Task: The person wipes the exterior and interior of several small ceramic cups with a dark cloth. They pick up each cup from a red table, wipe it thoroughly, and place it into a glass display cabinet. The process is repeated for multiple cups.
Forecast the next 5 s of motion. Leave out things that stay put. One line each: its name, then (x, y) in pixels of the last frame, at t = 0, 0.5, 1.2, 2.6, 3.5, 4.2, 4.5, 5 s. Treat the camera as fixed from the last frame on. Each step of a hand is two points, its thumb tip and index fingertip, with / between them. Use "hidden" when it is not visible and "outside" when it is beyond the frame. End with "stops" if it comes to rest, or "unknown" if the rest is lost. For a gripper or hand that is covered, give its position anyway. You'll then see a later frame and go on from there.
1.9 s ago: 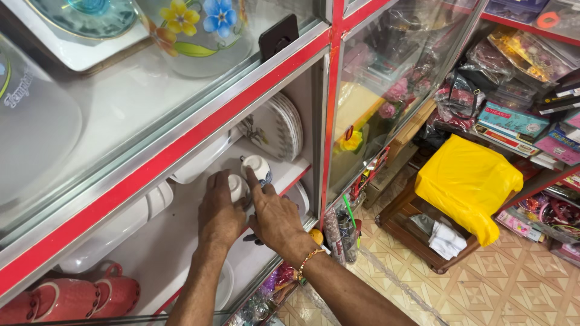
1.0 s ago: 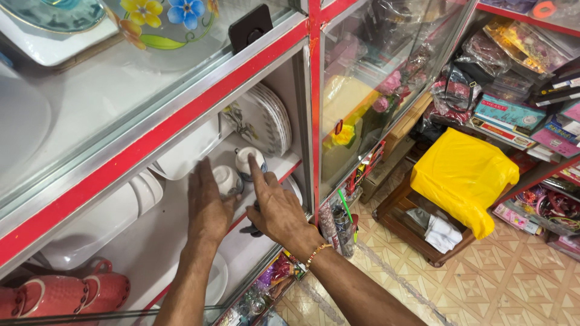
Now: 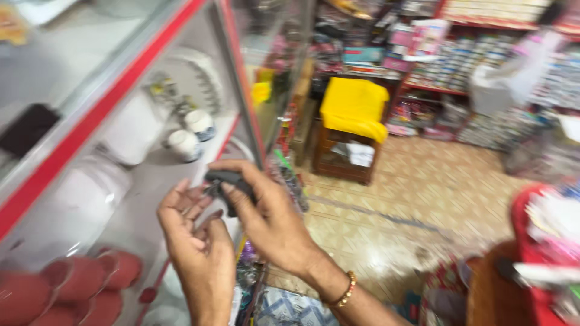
dark grey cloth: (230, 187) (441, 247) outside outside outside (496, 164) (476, 162) (433, 168)
white cup with blue pattern: hidden hidden hidden hidden outside (448, 190) (460, 216) (431, 206)
left hand: (215, 214)/(185, 180) (410, 254)/(413, 228) outside outside outside (455, 212)/(442, 200) (454, 236)/(453, 227) (430, 228)/(422, 211)
right hand: (224, 190)/(210, 169) (459, 258)/(458, 224) outside outside outside (504, 159)/(492, 164) (472, 155)/(453, 155) (430, 157)/(418, 174)

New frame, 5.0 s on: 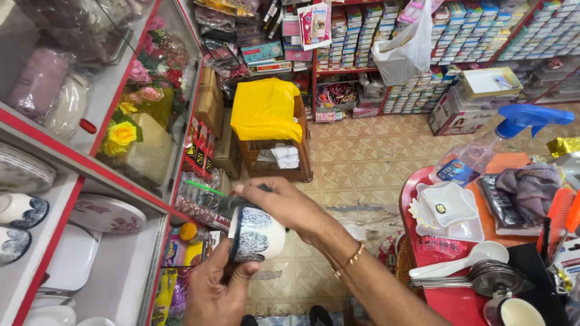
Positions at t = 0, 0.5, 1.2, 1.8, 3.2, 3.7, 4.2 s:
dark grey cloth: (245, 197) (262, 193) (241, 227) (243, 211) (274, 208) (258, 217) (263, 247)
white cup with blue pattern: (257, 235) (234, 227) (208, 238) (234, 272) (214, 244) (209, 238) (251, 252)
left hand: (257, 260)/(250, 242) (244, 245)/(246, 233) (178, 251)/(201, 228) (204, 259)/(235, 233) (249, 251)/(195, 209) (244, 244)/(189, 208) (250, 269)/(246, 220)
right hand: (234, 189)/(232, 206) (267, 203)/(254, 199) (234, 250)/(230, 227) (244, 216)/(227, 207) (276, 197)/(266, 182) (269, 247)/(264, 196) (244, 251)/(240, 252)

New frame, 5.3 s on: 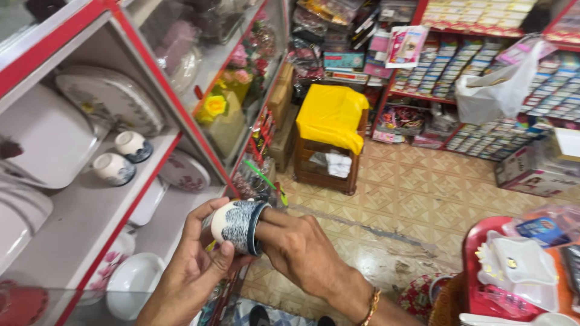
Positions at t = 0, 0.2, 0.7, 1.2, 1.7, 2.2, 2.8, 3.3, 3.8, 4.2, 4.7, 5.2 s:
dark grey cloth: (261, 231) (230, 233) (150, 202) (126, 216) (127, 211) (127, 207) (126, 193) (344, 238) outside outside outside (550, 321)
white cup with blue pattern: (239, 226) (209, 231) (100, 205) (97, 205) (102, 195) (106, 190) (92, 195) stops
white cup with blue pattern: outside outside outside outside outside outside outside outside outside outside outside (464, 291)
left hand: (233, 239)/(227, 197) (210, 240)/(203, 204) (123, 202)/(63, 191) (118, 202)/(73, 195) (121, 195)/(79, 186) (125, 191)/(81, 179) (123, 198)/(109, 190) (320, 215)/(324, 218) outside outside outside (485, 307)/(497, 314)
right hand: (269, 246)/(247, 232) (235, 250)/(211, 235) (147, 214)/(149, 197) (137, 220)/(113, 192) (127, 212)/(117, 182) (131, 214)/(120, 180) (133, 207)/(117, 181) (342, 260)/(356, 220) outside outside outside (547, 303)/(553, 297)

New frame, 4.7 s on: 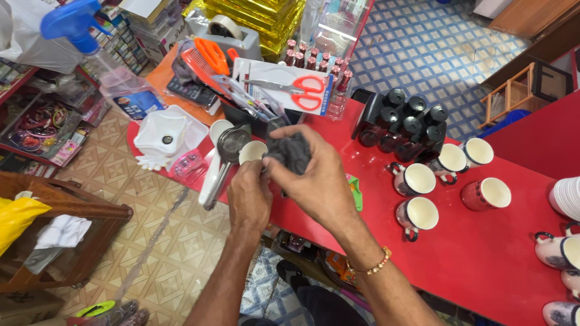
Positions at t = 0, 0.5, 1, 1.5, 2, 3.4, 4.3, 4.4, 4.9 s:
dark grey cloth: (290, 154) (39, 262) outside outside outside outside outside outside outside
white cup with blue pattern: (253, 155) (68, 277) outside outside outside outside outside outside outside
left hand: (264, 172)/(264, 162) (98, 259)/(112, 247) outside outside outside outside outside outside outside
right hand: (266, 161)/(271, 138) (4, 266)/(16, 245) outside outside outside outside outside outside outside

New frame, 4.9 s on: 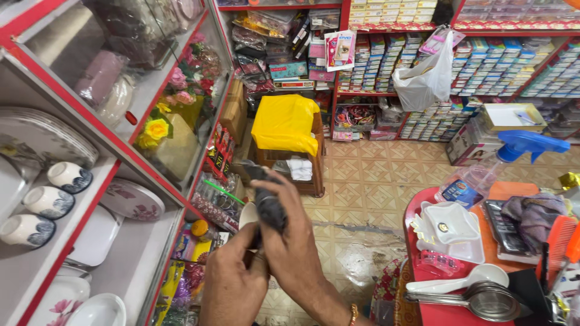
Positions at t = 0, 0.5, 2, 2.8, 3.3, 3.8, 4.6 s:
dark grey cloth: (268, 201) (238, 228) (33, 265) (46, 258) (53, 245) (73, 212) (445, 210)
white cup with blue pattern: (251, 222) (181, 205) (13, 279) (20, 269) (7, 264) (7, 264) hidden
left hand: (263, 250)/(262, 228) (176, 229)/(181, 211) (38, 270)/outside (41, 264)/outside (41, 270)/(10, 274) (66, 219)/(48, 217) (415, 210)/(423, 188)
right hand: (263, 215)/(258, 186) (207, 235)/(217, 217) (60, 268)/(13, 239) (74, 250)/(25, 233) (68, 259)/(35, 221) (104, 246)/(57, 181) (431, 224)/(452, 198)

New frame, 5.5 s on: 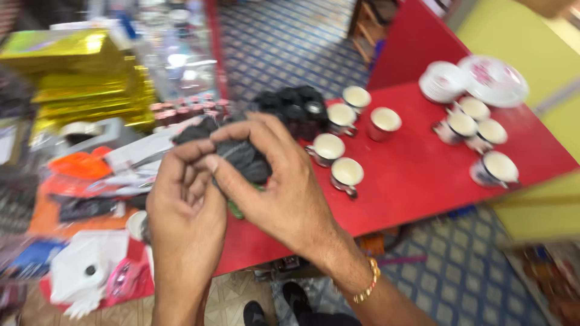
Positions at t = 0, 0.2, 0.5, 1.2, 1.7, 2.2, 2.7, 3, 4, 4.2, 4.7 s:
dark grey cloth: (234, 152) (315, 144) (354, 172) (326, 182) (209, 219) (190, 248) outside outside outside outside outside
white cup with blue pattern: (326, 149) (326, 149) (326, 149) (313, 162) (170, 201) (131, 255) (64, 312) outside outside outside outside
white cup with blue pattern: (346, 174) (346, 174) (344, 175) (341, 176) (220, 198) (197, 225) (205, 219) stops
left hand: (217, 166)/(210, 145) (296, 149)/(296, 131) (340, 174)/(345, 155) (313, 177)/(312, 173) (190, 218)/(182, 210) (154, 264)/(144, 259) (103, 313)/(98, 301) outside outside outside outside
right hand: (214, 168)/(225, 136) (303, 145)/(317, 121) (349, 176)/(367, 161) (326, 194)/(334, 189) (213, 233)/(217, 219) (199, 259)/(197, 245) outside outside outside outside outside

